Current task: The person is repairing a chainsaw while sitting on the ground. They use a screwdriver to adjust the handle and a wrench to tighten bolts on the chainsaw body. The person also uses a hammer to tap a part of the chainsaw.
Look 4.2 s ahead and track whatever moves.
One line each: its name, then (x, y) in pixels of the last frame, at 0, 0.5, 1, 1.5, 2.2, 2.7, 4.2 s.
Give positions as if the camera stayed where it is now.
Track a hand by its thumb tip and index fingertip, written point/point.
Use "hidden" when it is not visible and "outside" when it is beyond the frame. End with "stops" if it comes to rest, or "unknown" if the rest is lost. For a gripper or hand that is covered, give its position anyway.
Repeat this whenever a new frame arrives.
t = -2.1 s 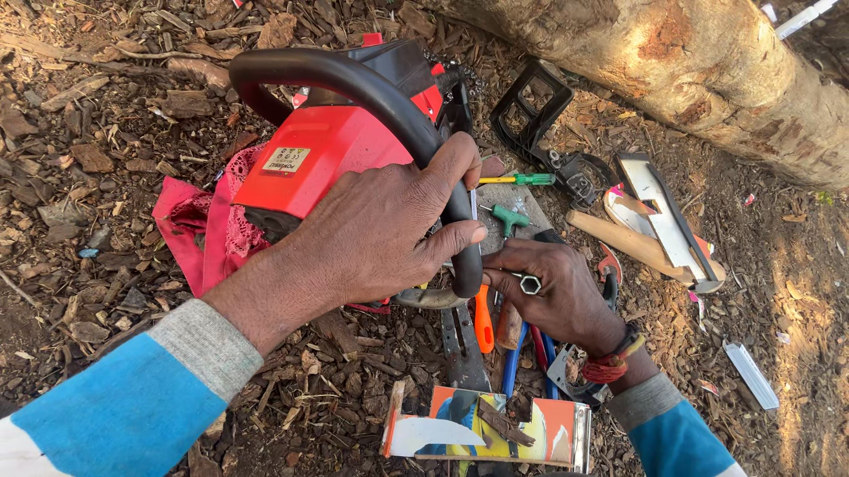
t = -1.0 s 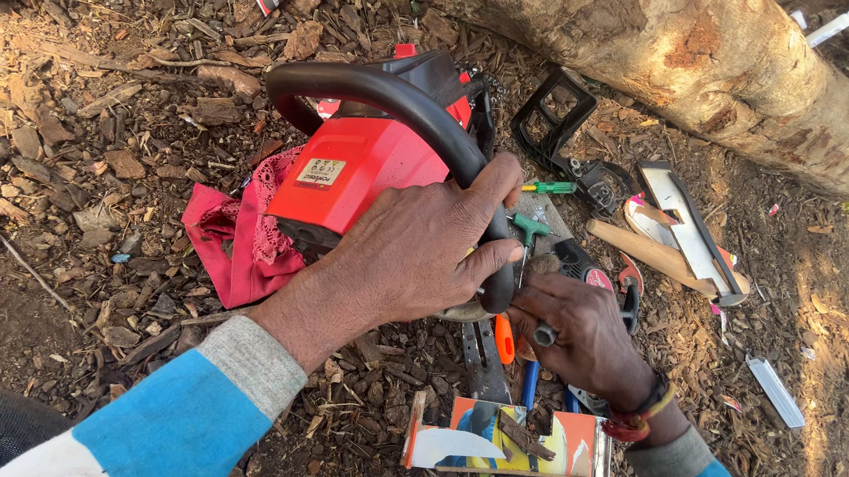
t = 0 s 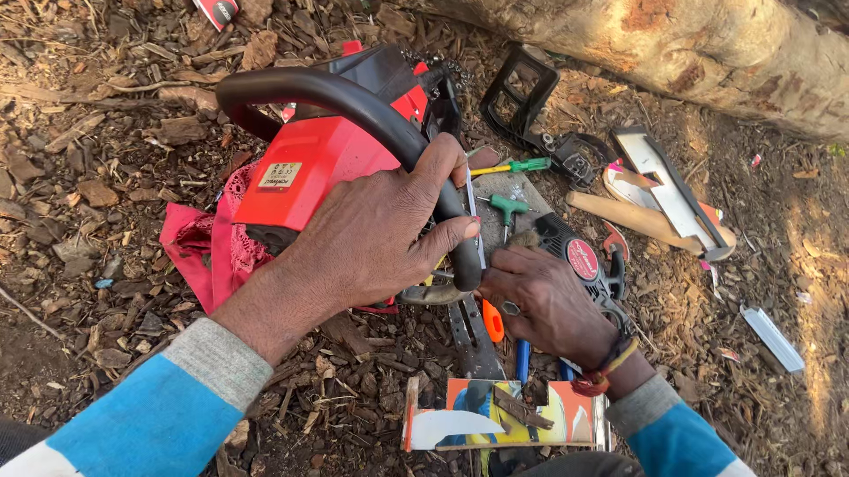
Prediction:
red and black chainsaw: (352, 154) (351, 155) (351, 158) (354, 158) (359, 158) (357, 159) (329, 149)
metal socket wrench with screwdriver shaft: (507, 306) (516, 298) (512, 288) (534, 275) (516, 288) (513, 280) (500, 230)
left hand: (470, 229)/(448, 183) (470, 231)/(449, 185) (470, 232)/(451, 185) (474, 234)/(452, 183) (470, 207)/(442, 186) (466, 188)/(438, 184) (280, 33)/(222, 46)
right hand: (511, 319)/(481, 288) (495, 301)/(484, 283) (486, 293)/(482, 280) (499, 275)/(491, 271) (480, 283)/(479, 271) (478, 275)/(478, 264) (490, 240)/(483, 222)

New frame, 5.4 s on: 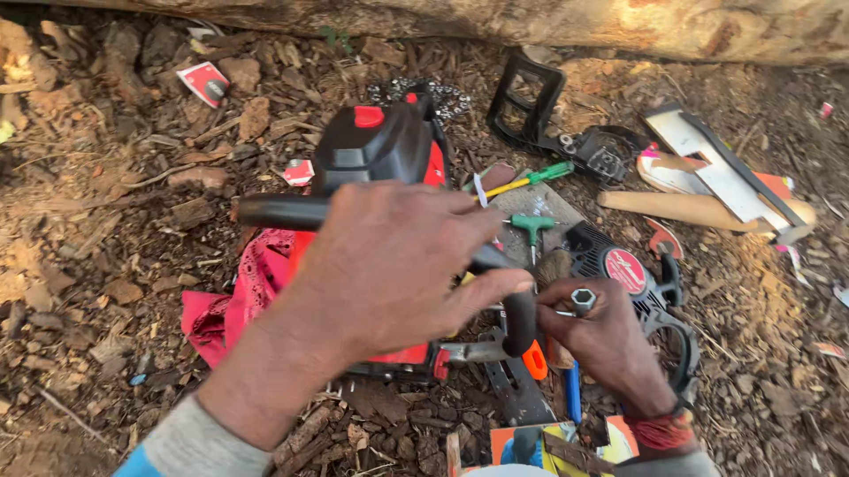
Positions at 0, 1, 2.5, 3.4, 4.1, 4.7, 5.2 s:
red and black chainsaw: (378, 219) (392, 229) (398, 241) (390, 237) stops
metal socket wrench with screwdriver shaft: (564, 310) (558, 306) (551, 310) (552, 312) (554, 313) (551, 310) (550, 287)
left hand: (521, 284)/(500, 215) (494, 281)/(431, 254) (493, 275)/(440, 247) (488, 271)/(433, 242) (486, 270)/(422, 244) (484, 269)/(412, 246) (484, 270)/(427, 243)
right hand: (537, 314)/(531, 316) (531, 311)/(524, 315) (531, 319)/(528, 314) (532, 321)/(527, 315) (532, 319)/(529, 314) (529, 316)/(527, 312) (521, 290)/(523, 289)

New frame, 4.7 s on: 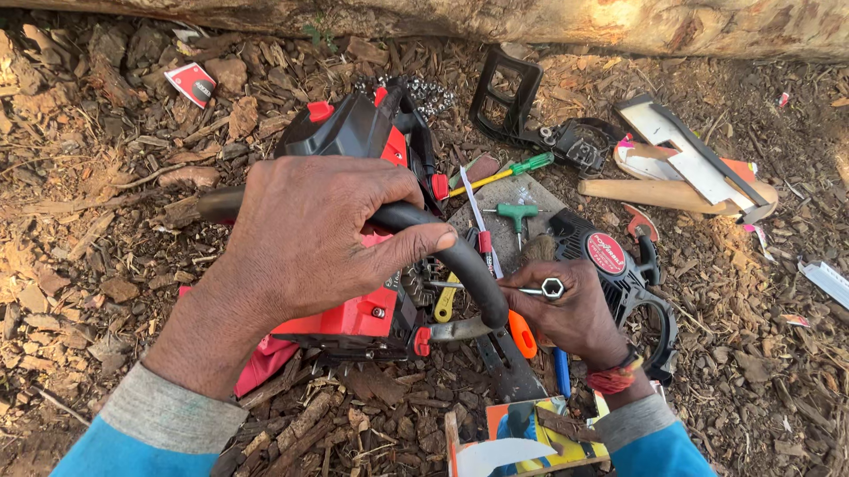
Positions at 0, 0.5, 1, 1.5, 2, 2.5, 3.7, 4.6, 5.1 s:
metal socket wrench with screwdriver shaft: (524, 290) (521, 268) (520, 272) (527, 283) (531, 285) (524, 282) (530, 284) stops
left hand: (451, 245)/(385, 229) (450, 246)/(398, 225) (449, 243)/(401, 223) (445, 244)/(393, 227) (443, 244)/(394, 225) (440, 246)/(392, 225) (438, 246)/(384, 223) stops
right hand: (504, 297)/(502, 294) (494, 272)/(496, 272) (501, 284)/(493, 271) (514, 293)/(490, 270) (515, 290)/(496, 275) (507, 294)/(495, 275) (511, 293)/(498, 275) (513, 296)/(498, 278) (510, 302)/(499, 280)

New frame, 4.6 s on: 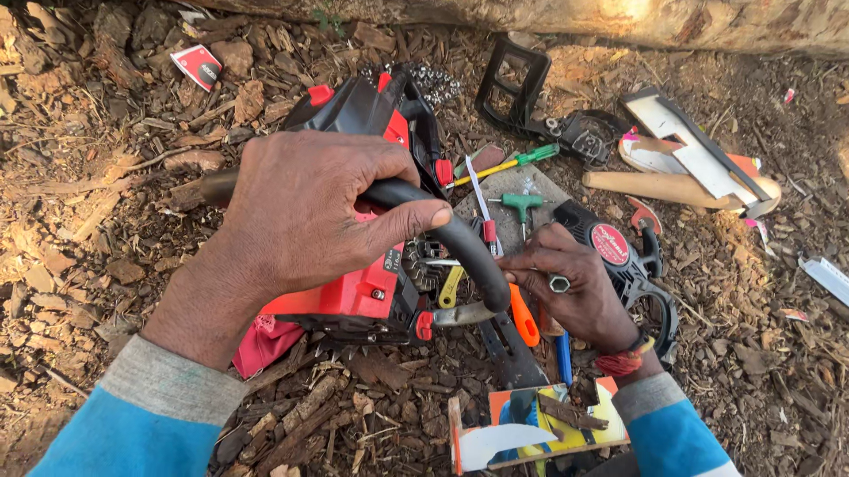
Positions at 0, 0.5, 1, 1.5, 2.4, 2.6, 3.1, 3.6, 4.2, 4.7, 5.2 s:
red and black chainsaw: (361, 208) (361, 207) (365, 207) (376, 202) (395, 201) stops
metal socket wrench with screwdriver shaft: (532, 273) (533, 278) (534, 269) (533, 257) (542, 271) (540, 267) (535, 267) (535, 271) (531, 262) (542, 275) (546, 283)
left hand: (444, 224)/(396, 205) (446, 224)/(392, 205) (452, 227)/(396, 207) (457, 229)/(416, 204) (454, 225)/(422, 200) stops
right hand: (517, 283)/(503, 265) (514, 288)/(503, 267) (515, 284)/(505, 269) (514, 273)/(506, 263) (518, 279)/(511, 265) (517, 274)/(510, 261) (515, 277)/(510, 265) (517, 281)/(510, 269) (516, 273)/(509, 260) (524, 277)/(521, 279) (515, 283)/(509, 280)

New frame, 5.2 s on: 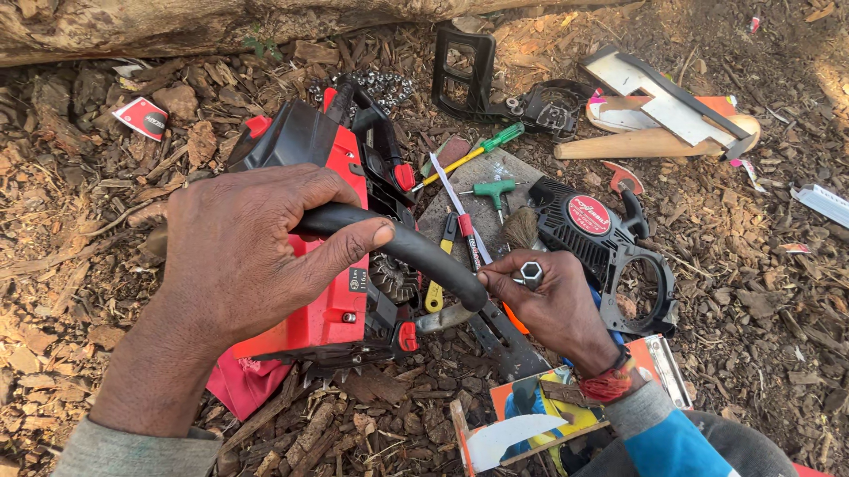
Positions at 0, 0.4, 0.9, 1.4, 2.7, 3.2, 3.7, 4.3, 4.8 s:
red and black chainsaw: (321, 232) (323, 234) (323, 235) (315, 231) (310, 238) (311, 238) (311, 235) (327, 211) (310, 225)
metal socket wrench with screwdriver shaft: (517, 277) (507, 281) (502, 274) (503, 249) (497, 267) (500, 262) (505, 257) (474, 228) (455, 235)
left hand: (387, 241)/(352, 216) (387, 239)/(353, 217) (386, 240)/(351, 218) (412, 237)/(368, 217) (403, 235)/(356, 214) (402, 236)/(355, 215) (380, 224)/(333, 229) (288, 227)/(269, 239) (255, 308)/(233, 307)
right hand: (486, 282)/(480, 280) (487, 285)/(474, 279) (486, 272)/(481, 270) (489, 258)/(478, 257) (517, 293)/(473, 263) (516, 282)/(472, 259) (500, 260)/(488, 250) (467, 233)/(480, 242) (439, 241)/(449, 244)

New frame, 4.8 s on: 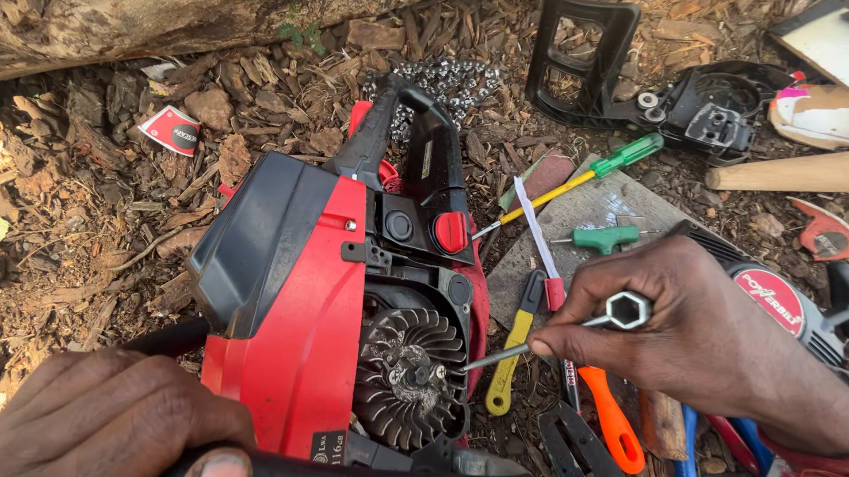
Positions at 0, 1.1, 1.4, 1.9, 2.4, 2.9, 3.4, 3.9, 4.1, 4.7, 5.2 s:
red and black chainsaw: (345, 298) (341, 299) (344, 291) (334, 306) (342, 312) (334, 321) stops
metal socket wrench with screwdriver shaft: (564, 334) (555, 341) (616, 318) (529, 324) (548, 335) (535, 329) (545, 320) (524, 361) (522, 350) (503, 392) (520, 380)
left hand: (252, 449)/(229, 436) (262, 426)/(238, 428) (273, 404)/(242, 418) (278, 415)/(246, 421) (279, 388)/(254, 411) (272, 405)/(250, 407) (270, 398)/(246, 406) (275, 392)/(250, 407) (272, 400)/(249, 410) (269, 393)/(249, 404) (266, 392)/(242, 399)
right hand: (536, 345)/(551, 342) (536, 360)/(547, 361) (572, 341)/(574, 343) (517, 342)/(528, 330) (526, 344)/(538, 343) (508, 344)/(515, 334) (530, 330)/(544, 325) (498, 367)/(519, 367) (500, 362)/(523, 369) (481, 386)/(510, 393) (494, 379)/(528, 386)

